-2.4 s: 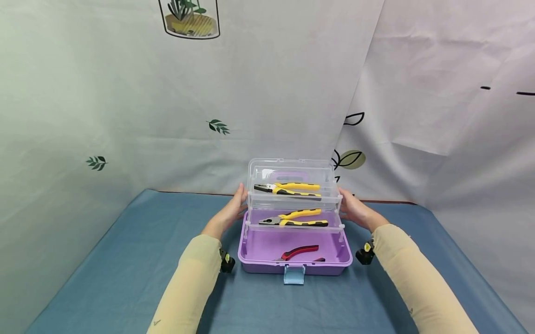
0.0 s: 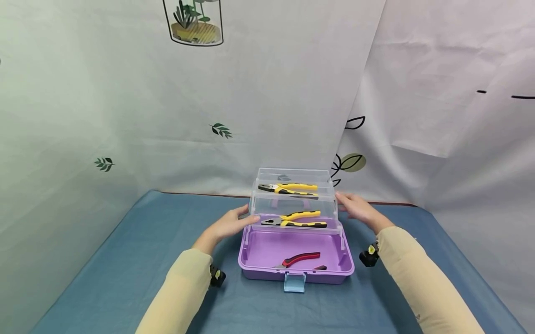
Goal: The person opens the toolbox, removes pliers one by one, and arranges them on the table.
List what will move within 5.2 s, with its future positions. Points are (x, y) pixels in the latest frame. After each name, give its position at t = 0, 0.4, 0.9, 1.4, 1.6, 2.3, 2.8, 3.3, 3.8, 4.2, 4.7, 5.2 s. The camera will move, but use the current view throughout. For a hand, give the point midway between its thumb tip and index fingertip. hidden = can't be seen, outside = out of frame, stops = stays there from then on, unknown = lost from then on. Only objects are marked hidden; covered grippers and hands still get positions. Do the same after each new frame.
left hand: (249, 212) (249, 227) (242, 230) (243, 241) stops
right hand: (333, 194) (331, 191) (321, 191) (310, 195) (307, 197) (305, 194) (304, 192) (298, 190) stops

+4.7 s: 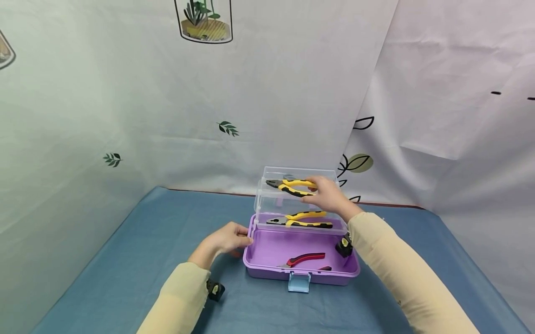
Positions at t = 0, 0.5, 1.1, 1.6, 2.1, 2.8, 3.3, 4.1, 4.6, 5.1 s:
yellow and black pliers: (294, 186) (298, 185) (304, 185) (313, 183) (319, 186) (327, 188) (333, 191) (341, 197) (347, 201) (351, 204)
right hand: (300, 190) (304, 190) (312, 192) (321, 192) (328, 193) (337, 198) (341, 201) (350, 208) (356, 212) (359, 217)

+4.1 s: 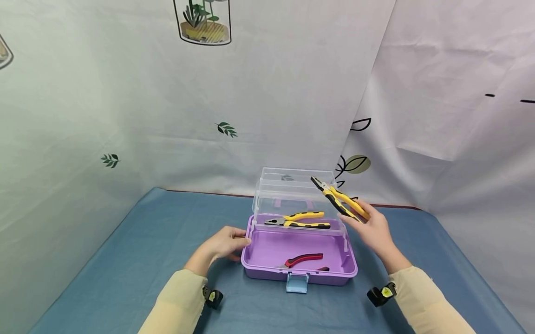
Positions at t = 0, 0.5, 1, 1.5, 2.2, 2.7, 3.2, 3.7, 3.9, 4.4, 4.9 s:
yellow and black pliers: (339, 198) (345, 201) (348, 205) (352, 208) (359, 213) (365, 217) (369, 222) (372, 225) (373, 227) (376, 232) (378, 237)
right hand: (347, 209) (354, 212) (357, 217) (360, 221) (368, 225) (374, 230) (378, 235) (383, 240) (384, 242) (388, 246) (390, 249)

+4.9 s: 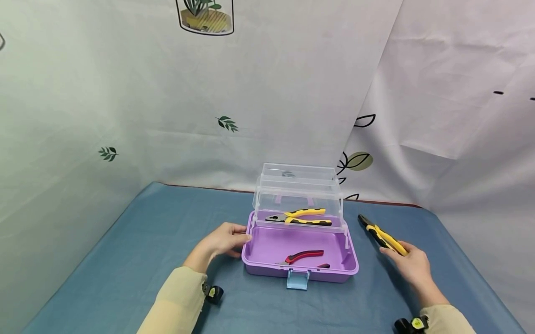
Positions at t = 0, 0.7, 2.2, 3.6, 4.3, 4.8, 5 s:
yellow and black pliers: (380, 235) (378, 238) (375, 241) (375, 242) stops
right hand: (391, 247) (388, 253) (377, 268) (374, 267) (373, 235) (361, 220) (355, 214)

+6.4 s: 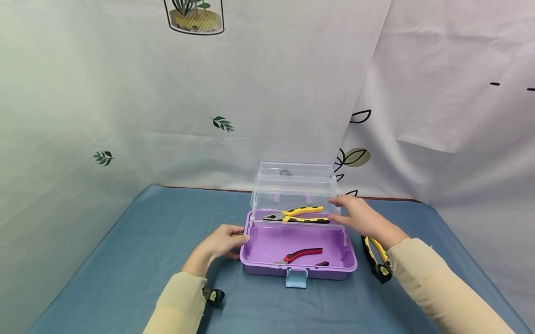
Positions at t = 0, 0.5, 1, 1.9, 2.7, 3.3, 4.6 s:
right hand: (327, 211) (322, 213) (316, 214) (312, 215) (309, 215) (309, 214) (309, 219)

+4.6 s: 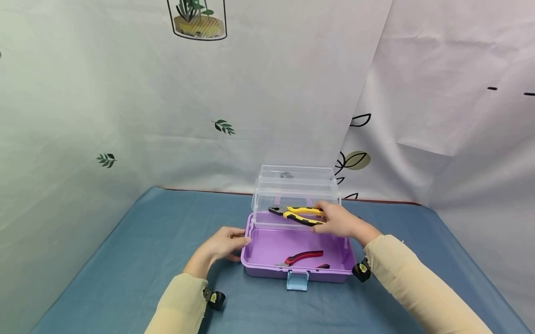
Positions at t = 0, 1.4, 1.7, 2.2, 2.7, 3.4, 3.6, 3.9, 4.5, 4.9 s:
yellow and black pliers: (298, 213) (305, 213) (307, 213) (316, 212) (323, 214) (333, 218) (335, 219) (340, 219) (352, 221) (360, 223)
right hand: (309, 222) (316, 221) (318, 221) (327, 222) (333, 225) (343, 230) (346, 229) (352, 230) (362, 233) (369, 233)

